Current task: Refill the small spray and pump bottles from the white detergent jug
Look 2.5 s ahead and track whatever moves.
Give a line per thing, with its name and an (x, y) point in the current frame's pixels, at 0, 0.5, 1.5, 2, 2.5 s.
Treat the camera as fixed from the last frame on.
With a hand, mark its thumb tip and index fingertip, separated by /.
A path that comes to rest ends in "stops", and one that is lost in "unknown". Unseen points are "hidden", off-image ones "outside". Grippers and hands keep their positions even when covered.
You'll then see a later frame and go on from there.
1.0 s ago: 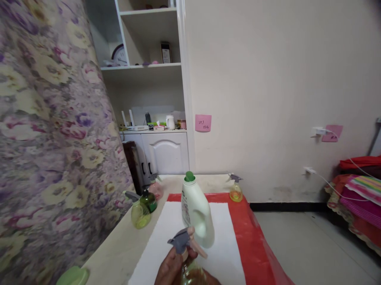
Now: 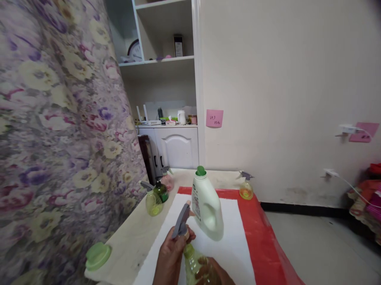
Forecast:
grey and pink trigger spray head: (182, 222) (153, 219) (165, 227) stops
left hand: (187, 233)/(190, 227) (163, 227)/(165, 221) (157, 234)/(161, 233) (158, 238)/(162, 236) (155, 249)/(158, 235)
right hand: (209, 259)/(198, 263) (204, 275)/(202, 257) unknown

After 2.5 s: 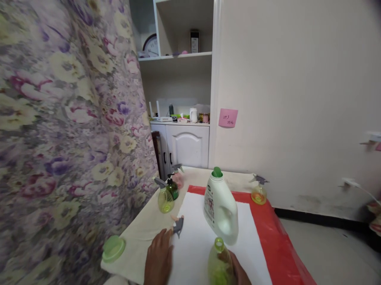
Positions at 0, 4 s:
clear yellow-green spray bottle: (220, 266) (199, 255)
white detergent jug with green spout: (220, 207) (242, 251)
left hand: (169, 245)/(172, 232) (206, 243)/(210, 237)
right hand: (221, 282)/(219, 248) (255, 258)/(262, 262)

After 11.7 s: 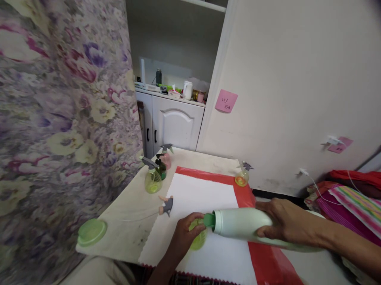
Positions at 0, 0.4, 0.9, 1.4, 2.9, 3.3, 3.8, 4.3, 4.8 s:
clear yellow-green spray bottle: (197, 235) (197, 236) (198, 235) (197, 234) (198, 232) (200, 231) (200, 233) (211, 241) (209, 244)
white detergent jug with green spout: (251, 226) (252, 225) (252, 225) (251, 225) (216, 191) stops
left hand: (204, 226)/(206, 220) (204, 226)/(206, 220) (204, 225)/(206, 220) (204, 225)/(205, 219) (203, 224)/(205, 218) (201, 222)/(204, 214) (207, 247)/(198, 217) (214, 258)/(206, 223) (161, 216)/(167, 210)
right hand: (260, 234)/(263, 227) (259, 233)/(263, 226) (260, 234)/(262, 226) (260, 233)/(263, 226) (231, 194)/(229, 200) (239, 223)/(237, 216) (220, 247)/(218, 231) (210, 261)/(212, 224) (209, 263)/(211, 226)

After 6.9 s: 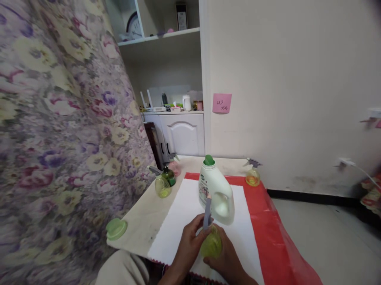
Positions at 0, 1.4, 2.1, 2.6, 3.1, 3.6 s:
clear yellow-green spray bottle: (212, 244) (223, 257) (215, 240) (213, 240) (214, 249) (215, 249)
grey and pink trigger spray head: (207, 215) (202, 213) (190, 212) (189, 216) (198, 221) (202, 215)
left hand: (211, 227)/(213, 217) (207, 232)/(211, 221) (201, 222)/(201, 213) (200, 226)/(200, 218) (206, 234)/(207, 226) (206, 234)/(207, 218)
right hand: (206, 260)/(211, 224) (227, 234)/(213, 253) (227, 228)/(208, 232) (225, 231)/(208, 233) (223, 231)/(206, 241) (222, 229)/(205, 240)

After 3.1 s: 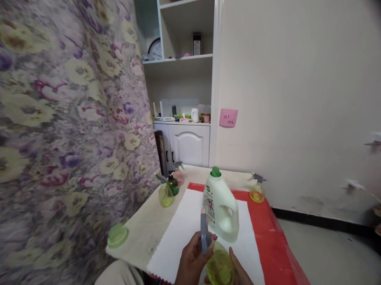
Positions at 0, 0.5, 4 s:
clear yellow-green spray bottle: (220, 266) (221, 266) (260, 200)
grey and pink trigger spray head: (205, 232) (208, 227) (263, 184)
left hand: (214, 246)/(214, 239) (213, 247)/(213, 230) (195, 178)/(195, 177)
right hand: (229, 246)/(211, 256) (227, 244)/(210, 255) (257, 203)/(264, 194)

